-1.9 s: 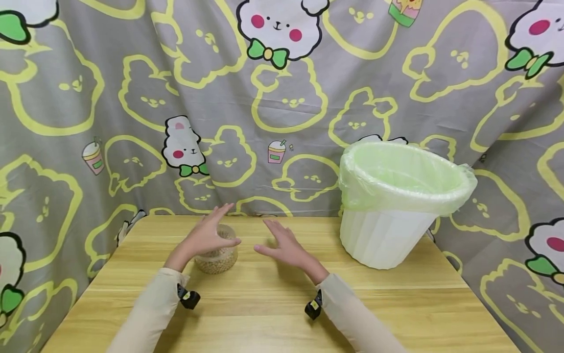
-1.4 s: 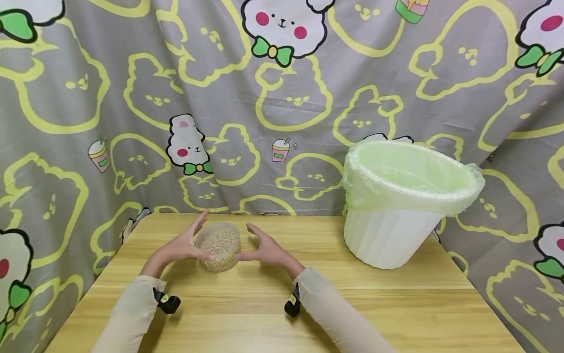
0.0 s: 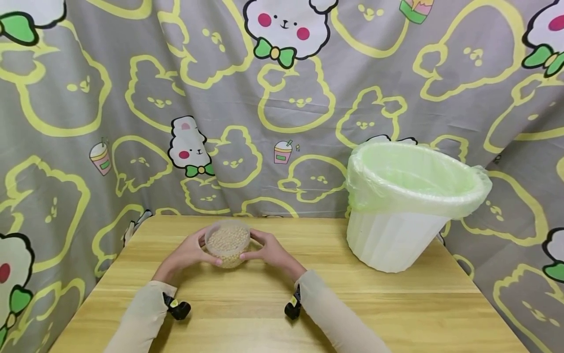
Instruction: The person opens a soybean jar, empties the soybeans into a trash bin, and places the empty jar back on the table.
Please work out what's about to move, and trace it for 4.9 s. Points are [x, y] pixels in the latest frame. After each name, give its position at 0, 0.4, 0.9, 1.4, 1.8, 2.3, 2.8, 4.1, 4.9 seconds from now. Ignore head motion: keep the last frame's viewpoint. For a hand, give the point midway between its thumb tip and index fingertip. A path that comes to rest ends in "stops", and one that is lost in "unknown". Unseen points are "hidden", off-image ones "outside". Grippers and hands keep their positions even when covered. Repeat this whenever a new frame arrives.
clear plastic jar: [227, 243] [255, 222] [286, 211] [290, 210] [296, 213] [297, 216] [295, 218] [297, 220] [281, 219]
clear round lid: [227, 237] [255, 216] [286, 205] [290, 204] [299, 206] [301, 211] [299, 212] [302, 213] [310, 210]
soybeans: [227, 243] [256, 222] [287, 211] [292, 210] [298, 212] [298, 215] [296, 217] [298, 219] [281, 216]
left hand: [221, 243] [249, 223] [281, 209] [289, 210] [294, 214] [297, 219] [296, 221] [300, 223] [284, 218]
right hand: [240, 244] [270, 224] [300, 215] [307, 209] [301, 206] [299, 211] [299, 213] [300, 209] [306, 211]

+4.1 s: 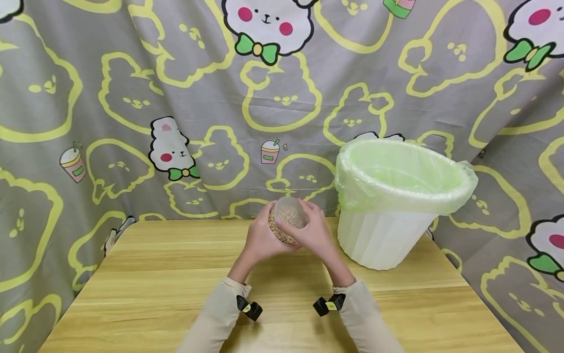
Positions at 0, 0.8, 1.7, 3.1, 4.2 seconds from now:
clear plastic jar: [285, 223] [268, 222] [250, 209] stops
clear round lid: [290, 215] [298, 212] [301, 241] [300, 262] [309, 266]
soybeans: [285, 223] [267, 221] [250, 208] stops
left hand: [289, 224] [272, 220] [248, 208] [241, 205] [245, 204]
right hand: [288, 211] [294, 212] [297, 242] [295, 264] [376, 185]

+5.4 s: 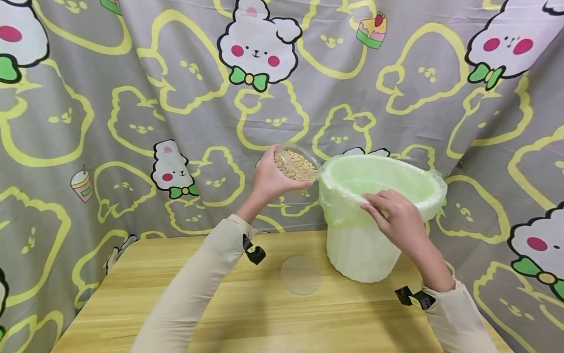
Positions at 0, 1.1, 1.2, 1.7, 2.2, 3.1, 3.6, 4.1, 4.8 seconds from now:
clear plastic jar: [295, 167] [308, 155] [308, 155] [309, 155] [311, 155] [315, 154] [317, 153] stops
soybeans: [296, 166] [311, 161] [312, 161] [315, 162] [318, 163] [319, 164] stops
left hand: [295, 163] [311, 154] [311, 154] [314, 153] [316, 153] [318, 152] [320, 152] [323, 153] [326, 153]

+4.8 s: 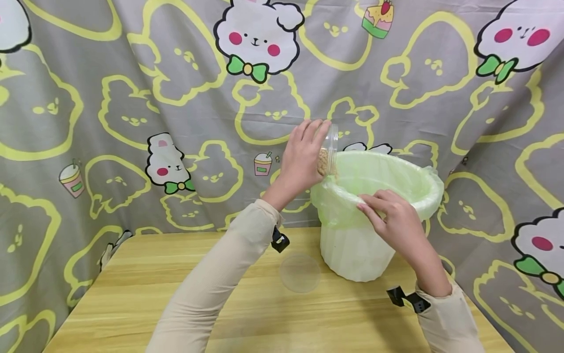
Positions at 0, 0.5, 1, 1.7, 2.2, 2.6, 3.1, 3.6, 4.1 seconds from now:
clear plastic jar: [323, 149] [326, 149] [328, 148] [332, 150] [335, 151] [337, 151] [339, 151] [344, 149] [344, 152]
left hand: [328, 149] [327, 146] [331, 149] [328, 143] [331, 143] [335, 141] [338, 140] [344, 139] [346, 144]

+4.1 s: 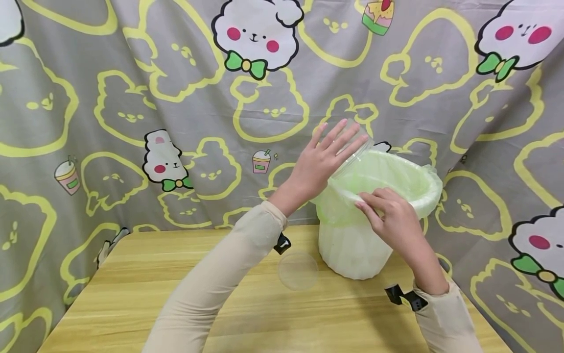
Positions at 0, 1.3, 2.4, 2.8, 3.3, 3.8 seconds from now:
clear plastic jar: [344, 150] [342, 141] [245, 211] [229, 234] [227, 249] [226, 251]
left hand: [345, 142] [344, 136] [241, 211] [226, 235] [223, 247] [220, 252]

